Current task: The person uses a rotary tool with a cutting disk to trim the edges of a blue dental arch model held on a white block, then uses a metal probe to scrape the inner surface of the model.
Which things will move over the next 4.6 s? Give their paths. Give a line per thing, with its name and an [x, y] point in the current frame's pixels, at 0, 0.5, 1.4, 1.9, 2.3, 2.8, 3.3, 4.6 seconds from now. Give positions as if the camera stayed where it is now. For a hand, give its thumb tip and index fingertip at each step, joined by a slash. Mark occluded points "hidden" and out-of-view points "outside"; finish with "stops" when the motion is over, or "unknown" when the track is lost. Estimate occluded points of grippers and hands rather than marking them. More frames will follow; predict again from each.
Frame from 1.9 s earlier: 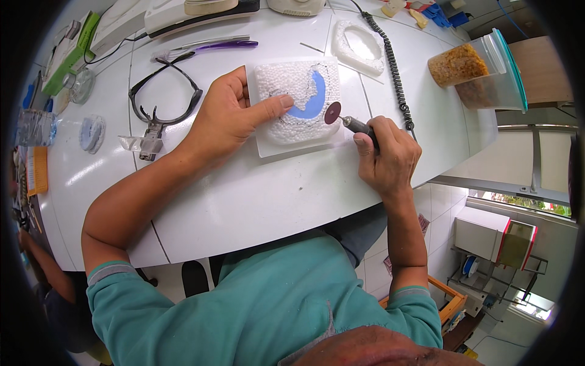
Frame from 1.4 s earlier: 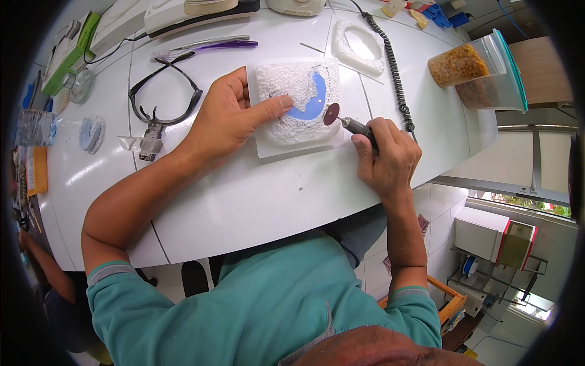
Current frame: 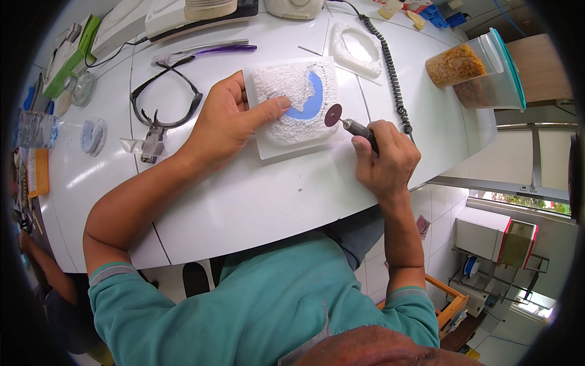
white block with blue dental arch model: [292, 107] [296, 118] [297, 119] [296, 120] [296, 120] [293, 124] stops
rotary handpiece with cutting disk: [369, 136] [376, 132] [374, 133] [373, 134] [373, 134] [381, 137] [374, 138] [372, 138]
left hand: [286, 102]/[283, 86] [289, 114]/[288, 93] [289, 114]/[287, 93] [290, 115]/[287, 93] [290, 115]/[287, 94] [291, 116]/[290, 99] stops

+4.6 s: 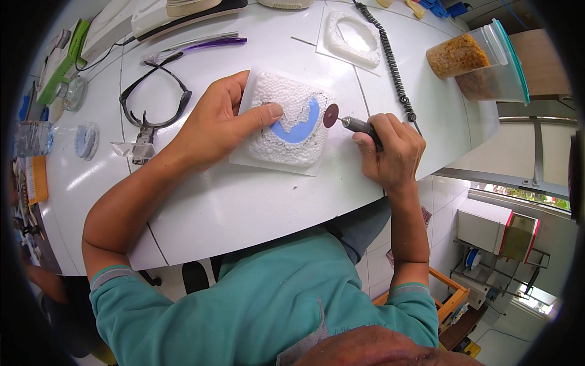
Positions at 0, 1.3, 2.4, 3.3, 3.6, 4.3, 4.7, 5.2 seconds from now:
white block with blue dental arch model: [285, 122] [286, 121] hidden [285, 126] [284, 127] [293, 116] [293, 111] [291, 109]
rotary handpiece with cutting disk: [370, 131] [370, 132] hidden [374, 131] [385, 130] [412, 128] [395, 131] [388, 132]

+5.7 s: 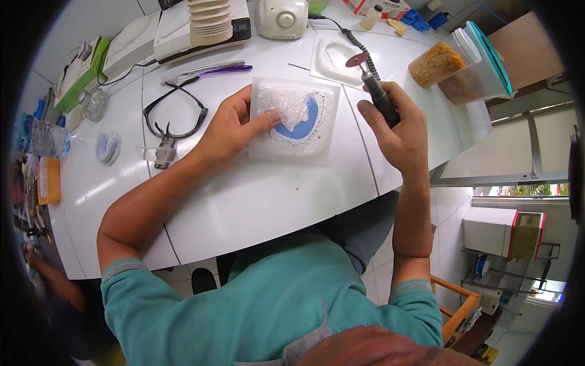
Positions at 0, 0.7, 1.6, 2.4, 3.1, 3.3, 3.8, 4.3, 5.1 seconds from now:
white block with blue dental arch model: [294, 120] [297, 122] [277, 122] [281, 122] [272, 108] [272, 108] [274, 109] [282, 115] [278, 135]
rotary handpiece with cutting disk: [380, 98] [365, 93] [383, 82] stops
small thin metal bur: [299, 67] [299, 67] [299, 67] [299, 67] hidden hidden hidden hidden [326, 133]
left hand: [280, 115]/[283, 97] [288, 143]/[289, 101] [270, 146]/[274, 115] [276, 145]/[279, 118] [271, 131]/[278, 103] [270, 130]/[278, 103] [272, 129]/[282, 103] [279, 127]/[284, 107] [284, 144]/[283, 123]
right hand: [358, 102]/[370, 96] [339, 103]/[346, 95] [382, 90]/[379, 71] [323, 67]/[324, 63] [304, 72]/[300, 72] [308, 65]/[302, 67] [297, 66]/[300, 58] [329, 38]/[330, 29] [327, 141]/[330, 137]

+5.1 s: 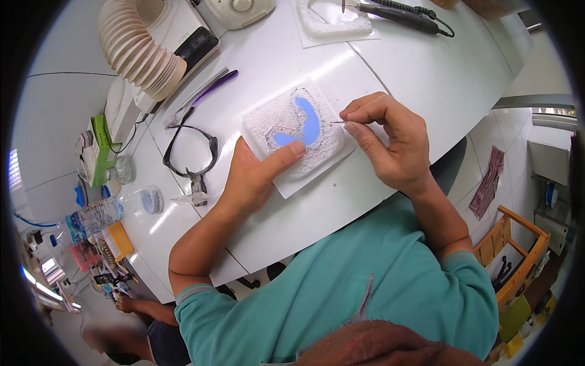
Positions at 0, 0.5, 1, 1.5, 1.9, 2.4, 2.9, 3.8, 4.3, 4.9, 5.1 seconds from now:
small thin metal bur: [342, 122] [332, 123] [327, 123] [321, 124] stops
right hand: [349, 123]/[351, 119] [345, 125]/[346, 121] [335, 126]/[341, 124] [342, 131]/[339, 128] [338, 134]/[336, 133] [338, 126]/[343, 129] [335, 128]/[338, 128] [335, 124]/[339, 126] [332, 126]/[337, 131] [336, 125]/[339, 127] [337, 124]/[339, 126]

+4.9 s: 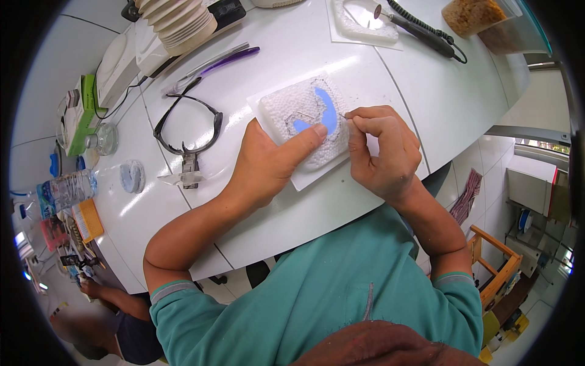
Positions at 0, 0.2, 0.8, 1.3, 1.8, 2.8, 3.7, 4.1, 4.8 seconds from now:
white block with blue dental arch model: [304, 125] [305, 126] [298, 112] [319, 136] [350, 178] [322, 141] [309, 125] stops
small thin metal bur: [345, 115] [345, 116] [398, 79] [402, 74] stops
silver metal scalpel-like probe: [215, 61] [215, 61] [215, 61] [215, 61] [215, 61] [313, 3] [405, 152] [389, 158] [393, 150]
left hand: [321, 127]/[323, 113] [322, 128]/[322, 113] [305, 126]/[302, 90] [321, 162]/[322, 118] [328, 210]/[351, 153] [326, 172]/[333, 124] [314, 127]/[314, 115] stops
right hand: [354, 121]/[361, 123] [354, 120]/[361, 122] [407, 80]/[414, 82] [412, 67]/[412, 63] [246, 41]/[247, 35] [334, 4]/outside [391, 166]/[395, 141] [367, 164]/[380, 142] [371, 153]/[380, 137]

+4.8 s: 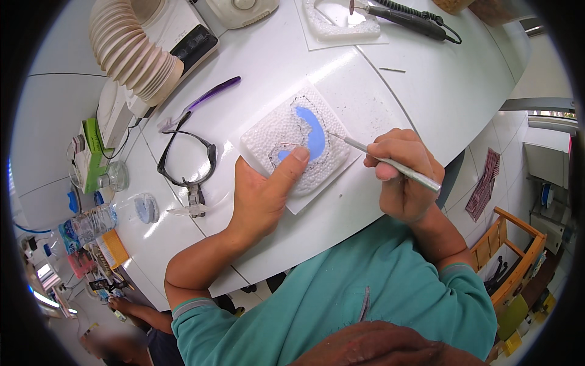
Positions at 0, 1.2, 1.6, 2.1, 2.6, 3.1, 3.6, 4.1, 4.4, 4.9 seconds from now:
white block with blue dental arch model: [298, 145] [296, 145] [296, 145] [298, 133] [302, 129] [303, 129] [302, 132] [308, 176] [305, 156] [301, 169]
silver metal scalpel-like probe: [386, 161] [383, 167] [381, 164] [382, 158] [376, 164] [378, 161] [403, 147] [403, 180] [393, 172] [372, 161]
left hand: [302, 148]/[303, 134] [301, 146]/[302, 133] [300, 147]/[303, 135] [298, 136]/[255, 100] [309, 159]/[274, 88] [311, 159]/[275, 89] [309, 151]/[269, 97] [299, 183]/[277, 147] [312, 181]/[292, 144] [305, 167]/[305, 141]
right hand: [362, 168]/[371, 149] [362, 165]/[368, 153] [362, 162]/[366, 151] [368, 159]/[366, 144] [363, 174]/[359, 150] [366, 165]/[364, 149] [397, 153]/[394, 132] [389, 175]/[390, 154] [377, 169]/[374, 149] [353, 160]/[349, 140]

